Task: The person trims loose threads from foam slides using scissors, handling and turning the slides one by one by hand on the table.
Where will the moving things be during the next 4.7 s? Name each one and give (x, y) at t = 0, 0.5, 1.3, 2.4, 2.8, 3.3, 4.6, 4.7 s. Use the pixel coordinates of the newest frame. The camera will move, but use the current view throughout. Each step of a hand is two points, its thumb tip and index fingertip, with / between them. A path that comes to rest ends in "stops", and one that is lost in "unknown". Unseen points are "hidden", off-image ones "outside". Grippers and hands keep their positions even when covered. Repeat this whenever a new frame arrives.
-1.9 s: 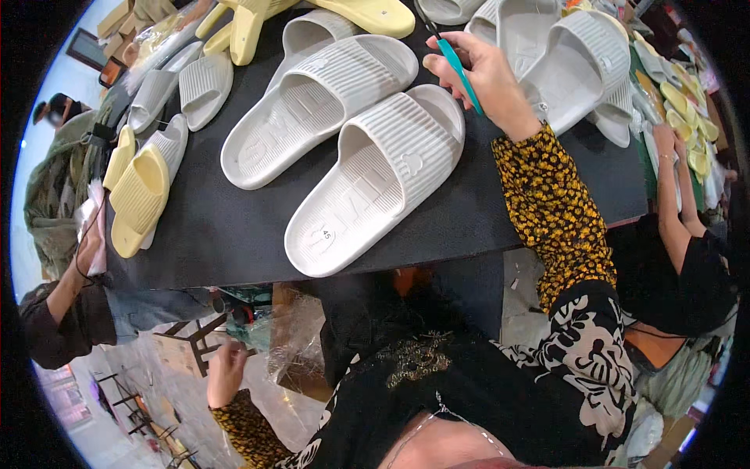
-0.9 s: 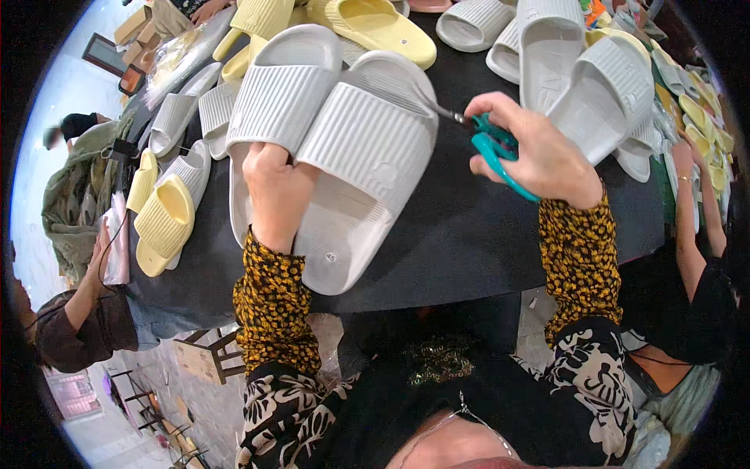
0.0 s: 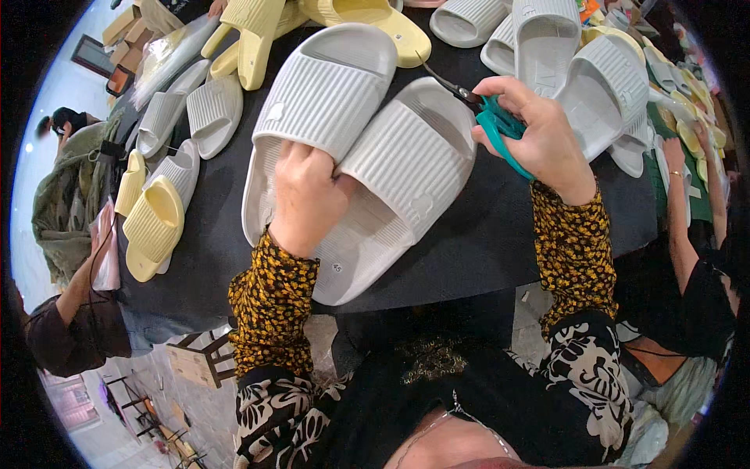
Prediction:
teal-handled scissors: (484, 108) (483, 121) (483, 129) (479, 94) (468, 104) (453, 128) (527, 63) (524, 64)
light grey foam slide: (393, 190) (424, 232) (426, 236) (417, 223) (416, 222) (409, 237) (376, 94) (376, 106)
light grey foam slide: (312, 127) (364, 143) (367, 145) (368, 141) (365, 145) (361, 167) (298, 218) (264, 194)
left hand: (347, 166)/(343, 135) (390, 202)/(407, 165) (396, 203)/(410, 165) (382, 181)/(381, 167) (382, 193)/(371, 186) (327, 169)/(307, 149) (272, 242)/(277, 200) (259, 224)/(253, 185)
right hand: (476, 130)/(481, 96) (483, 136)/(480, 107) (479, 143)/(475, 118) (479, 108)/(486, 82) (457, 119)/(458, 95) (457, 154)/(444, 115) (519, 71)/(508, 46) (514, 75)/(505, 50)

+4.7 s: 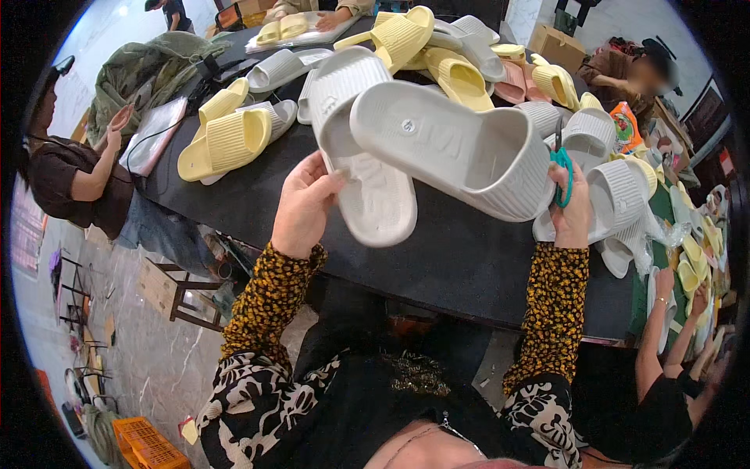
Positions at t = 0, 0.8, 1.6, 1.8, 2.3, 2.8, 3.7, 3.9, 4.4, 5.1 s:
teal-handled scissors: (561, 162) (522, 170) (541, 163) (539, 162) (524, 164) (546, 165) (555, 166) (557, 166) (535, 168) (540, 163)
light grey foam slide: (455, 149) (450, 159) (496, 138) (500, 134) (504, 125) (567, 89) (601, 95) (616, 109) stops
light grey foam slide: (361, 158) (376, 111) (443, 74) (458, 64) (483, 55) (587, 45) (589, 98) (599, 107) stops
yellow foam slide: (401, 39) (401, 39) (401, 39) (401, 39) (401, 39) (401, 39) (401, 39) (401, 39) (411, 42) (427, 28)
yellow foam slide: (357, 61) (357, 61) (357, 61) (357, 61) (357, 61) (357, 61) (357, 61) (357, 61) (357, 61) (433, 87)
left hand: (344, 177)/(349, 152) (411, 188)/(384, 162) (433, 186)/(414, 143) (448, 166)/(424, 132) (464, 164)/(423, 117) (496, 94)/(482, 53) (580, 73)/(565, 62) (537, 73)/(532, 69) (407, 41)/(400, 43) (407, 16)/(410, 25)
right hand: (552, 166)/(552, 149) (511, 172)/(516, 158) (529, 163)/(535, 151) (522, 162)/(542, 149) (508, 165)/(529, 152) (539, 161)/(543, 151) (550, 164)/(554, 152) (545, 163)/(549, 148) (525, 167)/(532, 154) (531, 164)/(534, 151)

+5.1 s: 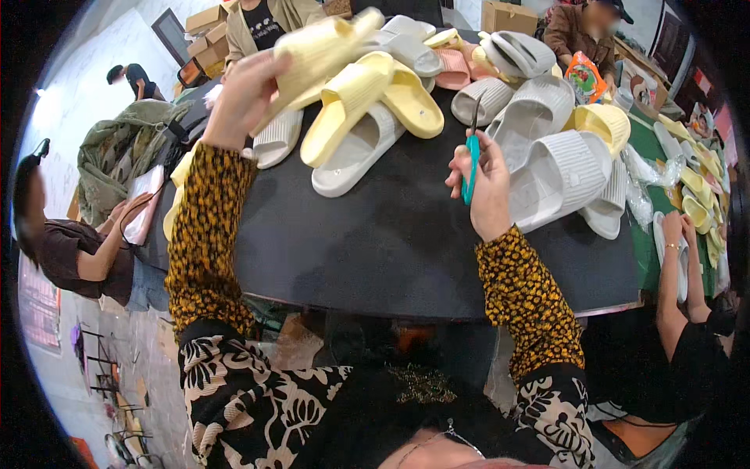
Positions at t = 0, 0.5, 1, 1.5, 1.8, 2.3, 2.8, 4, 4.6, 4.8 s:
teal-handled scissors: (472, 145) (470, 146) (463, 147) (446, 154) (430, 174) (427, 187) (433, 170) (470, 147) (481, 145) (487, 138)
yellow foam slide: (314, 56) (367, 213) (374, 203) (383, 179) (356, 162) (344, 161) (354, 168) (401, 204) (382, 216) (381, 235)
yellow foam slide: (347, 106) (354, 138) (354, 138) (350, 131) (319, 129) (324, 132) (334, 129) (386, 148) (396, 131) (403, 133)
left hand: (288, 56)/(299, 60) (354, 218)/(357, 215) (343, 184)/(340, 162) (364, 157)/(363, 140) (339, 149)/(335, 134) (344, 152)/(339, 136) (352, 166)/(349, 150) (364, 191)/(366, 166) (391, 230)/(385, 199) (380, 237)/(386, 217)
right hand: (459, 150)/(465, 134) (456, 147)/(465, 136) (449, 150)/(457, 138) (432, 164)/(441, 145) (416, 193)/(431, 157) (416, 205)/(427, 175) (423, 188)/(433, 156) (446, 154)/(461, 136) (463, 147)/(473, 136) (470, 140)/(480, 127)

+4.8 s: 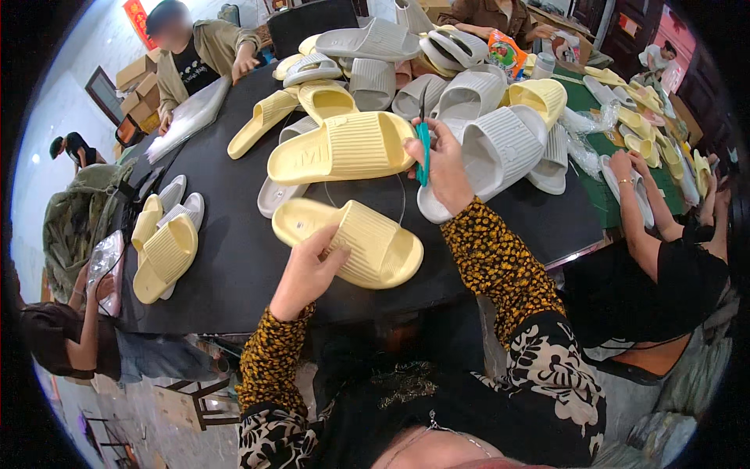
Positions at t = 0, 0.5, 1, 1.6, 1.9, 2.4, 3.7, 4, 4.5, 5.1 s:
teal-handled scissors: (422, 134) (475, 155) (500, 233) (492, 247) (469, 249) (484, 248) (498, 247) (499, 248) (497, 253) (494, 258)
yellow foam slide: (348, 243) (318, 282) (319, 254) (334, 258) (337, 266) (332, 271) (342, 277) (358, 278) (450, 141) (512, 107)
yellow foam slide: (343, 148) (368, 191) (402, 214) (400, 224) (386, 232) (383, 239) (392, 239) (410, 225) (491, 69) (514, 62)
left hand: (345, 249)/(345, 229) (319, 278)/(297, 282) (319, 255)/(293, 269) (344, 297)/(309, 255) (345, 293)/(319, 253) (356, 246)/(349, 226) (379, 264)/(378, 258) (386, 252)/(392, 245) (461, 87)/(465, 84) (528, 72)/(511, 67)
right hand: (407, 139)/(413, 125) (460, 167)/(457, 139) (486, 237)/(491, 215) (479, 249)/(485, 232) (452, 255)/(461, 232) (474, 254)/(477, 234) (489, 252)/(488, 234) (489, 253)/(490, 235) unknown

